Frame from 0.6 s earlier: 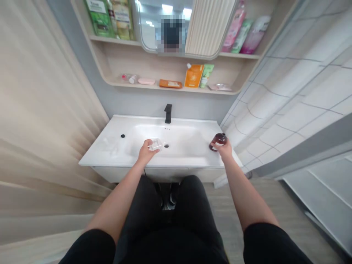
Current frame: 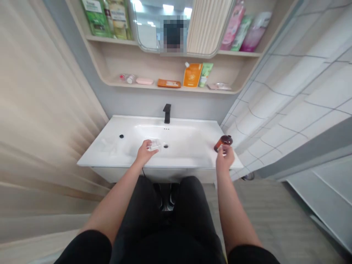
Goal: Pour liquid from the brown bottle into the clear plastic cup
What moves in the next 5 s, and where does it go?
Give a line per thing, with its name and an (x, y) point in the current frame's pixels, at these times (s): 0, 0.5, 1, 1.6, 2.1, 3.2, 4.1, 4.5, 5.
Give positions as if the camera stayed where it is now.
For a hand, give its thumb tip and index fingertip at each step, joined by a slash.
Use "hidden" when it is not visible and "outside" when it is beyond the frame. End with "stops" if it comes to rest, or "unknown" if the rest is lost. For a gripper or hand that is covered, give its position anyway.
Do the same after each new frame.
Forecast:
small clear plastic bottle: (154, 145) (161, 150) (176, 148) (174, 150) (176, 151) (177, 151) (176, 150) (176, 151) (170, 152)
white pump top with tube: (115, 149) (115, 149) (117, 150) (120, 153) (166, 148) (173, 148) (171, 146) (172, 146) (170, 148)
left hand: (158, 150)/(151, 142) (161, 156)/(157, 147) (123, 148)/(120, 149) (126, 152)/(122, 151) (168, 149)/(168, 147) (172, 151)/(174, 147) (174, 149)/(172, 144) (173, 150)/(174, 143) (170, 156)/(167, 147)
right hand: (218, 148)/(221, 146) (162, 157)/(163, 145) (175, 153)/(177, 146) (174, 157)/(174, 146) stops

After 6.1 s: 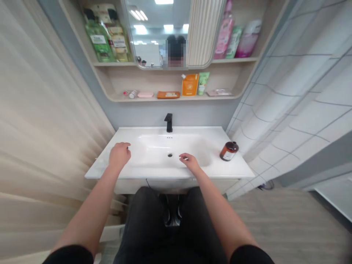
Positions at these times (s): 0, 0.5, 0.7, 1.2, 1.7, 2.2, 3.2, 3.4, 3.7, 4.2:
brown bottle with white label: (229, 152) (229, 152) (229, 152) (229, 152) (228, 153) (195, 165) (179, 183) (179, 185) (179, 184) (174, 190)
small black bottle cap: (128, 147) (135, 147) (137, 147) (155, 157) (155, 157) (176, 156) (176, 183) (177, 184) (178, 183) (170, 185)
left hand: (127, 153)/(128, 148) (131, 150)/(131, 150) (138, 150)/(139, 149) (157, 159)/(156, 156) (157, 159)/(155, 158) (176, 160)/(175, 156) (180, 183)/(178, 175) (175, 182)/(176, 166) (177, 187)/(178, 169) (175, 188)/(173, 177)
right hand: (180, 159)/(179, 158) (180, 159)/(179, 159) (181, 159)/(180, 159) (209, 156)/(210, 156) (220, 155)/(229, 150) (189, 173)/(195, 160) (169, 198)/(179, 177) (170, 202)/(179, 178) (169, 204)/(178, 181) (166, 211)/(171, 185)

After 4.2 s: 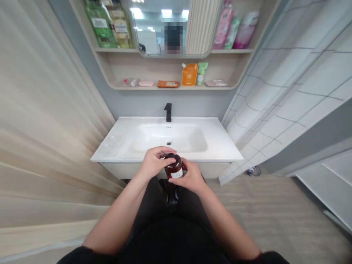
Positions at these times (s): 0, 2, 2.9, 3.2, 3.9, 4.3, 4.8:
brown bottle with white label: (174, 167) (121, 128) stops
small clear plastic bottle: (108, 144) hidden (172, 146) stops
white pump top with tube: (102, 142) hidden (171, 142) stops
small black bottle cap: (172, 158) (117, 121) stops
right hand: (169, 179)/(172, 161) (187, 148)/(186, 146) (170, 152)/(172, 140) stops

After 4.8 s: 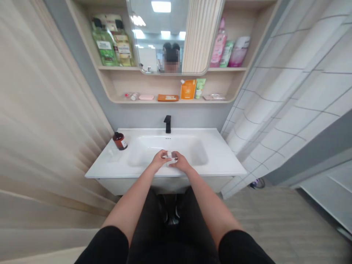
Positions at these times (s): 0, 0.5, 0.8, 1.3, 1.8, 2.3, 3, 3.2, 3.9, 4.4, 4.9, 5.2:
brown bottle with white label: (120, 142) (120, 142) (120, 142) (120, 142) (120, 142) (120, 142) (120, 142) (120, 142) (121, 141) (127, 137) (152, 155) (151, 156)
small clear plastic bottle: (171, 159) (171, 159) (171, 159) (170, 159) (170, 159) (171, 159) (171, 156) (171, 158) (173, 156) (173, 154) (224, 154) (223, 157)
white pump top with tube: (169, 154) (169, 155) (169, 155) (169, 154) (168, 153) (163, 154) (111, 169) (112, 167) (109, 164) stops
small black bottle cap: (116, 134) (116, 134) (116, 134) (116, 134) (116, 134) (116, 134) (116, 134) (116, 134) (117, 134) (124, 131) (147, 146) (149, 148)
left hand: (172, 159)/(169, 153) (172, 159)/(169, 154) (172, 159)/(169, 153) (172, 160)/(169, 153) (171, 157)/(171, 153) (166, 155)/(165, 153) (113, 170)/(109, 170) (114, 168)/(110, 169) (121, 135)/(117, 137) (127, 132)/(124, 133) (150, 145)/(148, 148) (151, 149)/(149, 150)
right hand: (169, 166)/(171, 154) (169, 166)/(171, 155) (169, 166)/(171, 155) (169, 166)/(171, 155) (169, 166)/(171, 155) (170, 166)/(170, 153) (169, 164)/(171, 152) (169, 165)/(171, 153) (171, 165)/(172, 154) (170, 162)/(174, 152) (218, 155)/(229, 155) (217, 153)/(232, 150)

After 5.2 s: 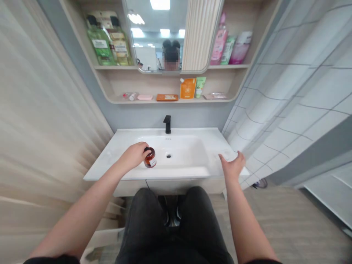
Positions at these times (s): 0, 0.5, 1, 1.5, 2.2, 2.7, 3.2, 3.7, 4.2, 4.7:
brown bottle with white label: (150, 158) (174, 170) (177, 175) (174, 180) (177, 180) (178, 176) (179, 178) (169, 182) (149, 156) (147, 154)
small clear plastic bottle: (227, 157) (227, 157) (227, 157) (227, 157) (227, 157) (227, 157) (227, 157) (227, 157) (224, 157) (209, 154)
small black bottle cap: (147, 150) (174, 162) (176, 167) hidden hidden hidden hidden (101, 168) stops
left hand: (149, 151)/(148, 152) (176, 164)/(175, 164) (178, 169)/(177, 168) (179, 169)/(172, 167) (138, 163)/(138, 171) (99, 165)/(92, 169) (107, 166)/(106, 166) (177, 191)/(170, 175) (155, 160)/(147, 151) (153, 155)/(146, 149)
right hand: (218, 153)/(234, 151) (164, 178)/(171, 160) (169, 183)/(175, 167) (166, 187)/(171, 172) (171, 189)/(177, 173) (171, 186)/(177, 170) (171, 187)/(178, 171) (163, 195)/(172, 169) (215, 156)/(227, 150) (202, 155)/(210, 149)

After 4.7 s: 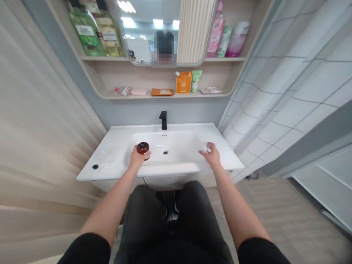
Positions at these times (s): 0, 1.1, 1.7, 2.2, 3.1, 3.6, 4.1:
brown bottle with white label: (144, 151) (155, 151) stops
small clear plastic bottle: (206, 149) (167, 153) stops
left hand: (150, 152)/(142, 146) (159, 156)/(155, 146) (155, 156)/(156, 148) stops
right hand: (199, 150)/(207, 144) (165, 160)/(166, 148) stops

